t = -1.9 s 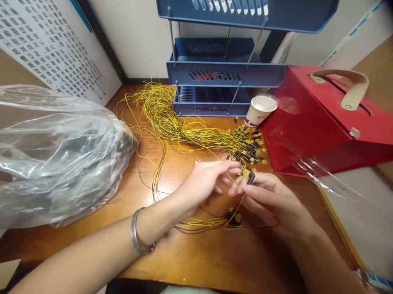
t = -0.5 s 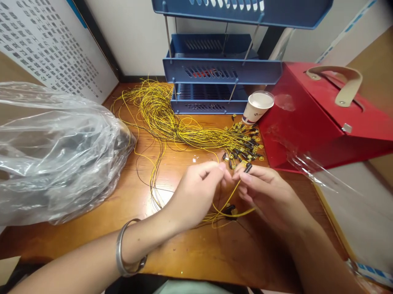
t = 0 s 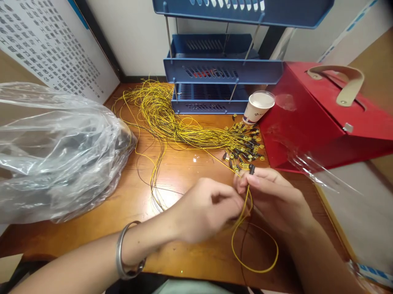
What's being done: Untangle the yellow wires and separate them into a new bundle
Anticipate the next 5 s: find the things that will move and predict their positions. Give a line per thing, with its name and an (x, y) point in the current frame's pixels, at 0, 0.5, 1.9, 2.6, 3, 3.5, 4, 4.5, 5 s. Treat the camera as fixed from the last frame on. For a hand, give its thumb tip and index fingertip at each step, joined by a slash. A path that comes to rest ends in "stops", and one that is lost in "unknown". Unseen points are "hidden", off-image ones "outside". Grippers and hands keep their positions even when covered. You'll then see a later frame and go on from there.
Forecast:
small bundle of yellow wires: (153, 191) (153, 191) (153, 191) (153, 191) (153, 191) (154, 199) stops
yellow wire with black connector: (236, 225) (222, 199) (176, 167) (173, 179) (174, 181) (168, 199) hidden hidden hidden
left hand: (243, 202)/(245, 221) (216, 164)/(220, 176) unknown
right hand: (246, 179)/(242, 191) outside (344, 286)/(323, 285) (230, 265)/(224, 265) (244, 271)/(229, 274) (229, 218)/(228, 219) (235, 214)/(225, 209) (242, 213)/(235, 206) (234, 215)/(232, 208)

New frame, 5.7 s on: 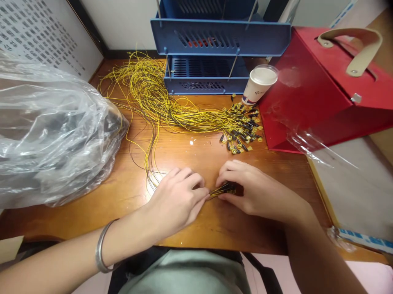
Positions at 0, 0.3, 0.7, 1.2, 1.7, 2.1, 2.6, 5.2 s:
small bundle of yellow wires: (150, 180) (150, 180) (150, 180) (158, 177) (154, 178) (161, 182) (160, 169) (172, 180)
left hand: (206, 194)/(207, 196) (210, 201)/(206, 194) (205, 199)/(203, 196) (165, 182)/(172, 181) (148, 171)/(160, 172) (152, 177)/(156, 182) (145, 173)/(143, 182) unknown
right hand: (222, 194)/(219, 193) (222, 192)/(218, 193) (220, 192)/(219, 195) (226, 187)/(226, 195) (225, 192)/(224, 192) (199, 199)/(197, 186) (172, 180)/(177, 192) (195, 212)/(195, 221)

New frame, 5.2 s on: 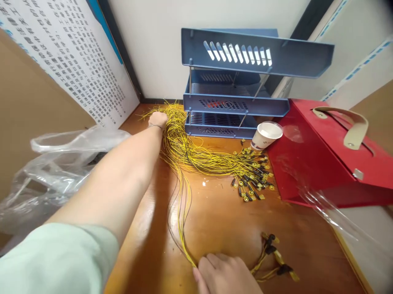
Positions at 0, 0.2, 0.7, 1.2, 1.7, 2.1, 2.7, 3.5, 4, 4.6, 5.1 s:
small bundle of yellow wires: (182, 220) (177, 217) (167, 210) (164, 215) (164, 208) (163, 222) (165, 225) (166, 224) (170, 207) stops
yellow wire with black connector: hidden hidden hidden hidden hidden hidden hidden hidden hidden (226, 174) (227, 187)

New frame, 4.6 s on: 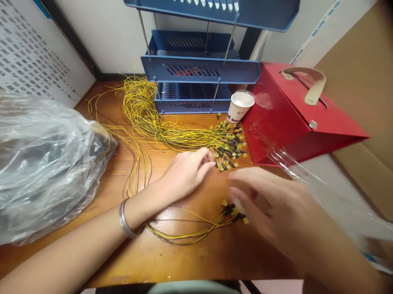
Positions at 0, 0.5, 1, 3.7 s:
yellow wire with black connector: (200, 148) (196, 157) (184, 175) (151, 189)
left hand: (213, 164)/(211, 164) (216, 183)/(215, 187) (186, 150)/(201, 158) (163, 140)/(166, 137)
right hand: (239, 193)/(230, 189) (224, 186)/(214, 181) unknown

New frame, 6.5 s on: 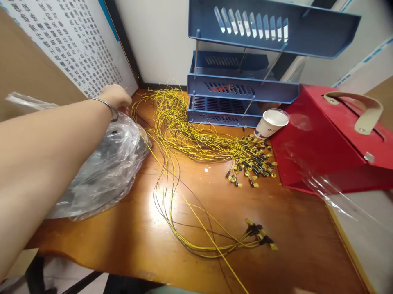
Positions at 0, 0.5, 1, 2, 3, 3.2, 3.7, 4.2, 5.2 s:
small bundle of yellow wires: (168, 214) (168, 214) (162, 198) (162, 188) (162, 206) (163, 210) (157, 203) (157, 198) (165, 190)
yellow wire with black connector: (178, 189) (184, 177) (190, 172) (214, 214) hidden hidden hidden hidden hidden
left hand: (143, 96)/(136, 100) (155, 83)/(149, 89) (240, 277)/(230, 235) (219, 241)/(203, 229) (219, 249)/(214, 250) (233, 262)/(224, 235) (207, 232)/(209, 235) (217, 241)/(209, 225) (260, 198)/(260, 195)

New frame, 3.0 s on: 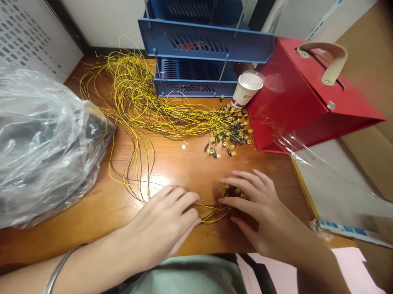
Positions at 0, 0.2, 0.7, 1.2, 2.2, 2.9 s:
small bundle of yellow wires: (140, 192) (141, 195) (134, 189) (131, 185) (130, 174) (130, 174)
yellow wire with black connector: hidden hidden hidden hidden (227, 159) (195, 146)
left hand: (199, 217)/(195, 219) (212, 225)/(204, 205) (187, 206)/(190, 207) (196, 211)/(189, 199) (232, 162)/(232, 161) (178, 121)/(181, 126)
right hand: (238, 209)/(220, 204) (235, 205)/(224, 207) (226, 194)/(223, 199) (226, 196)/(220, 193) (222, 161)/(211, 144) (290, 245)/(258, 243)

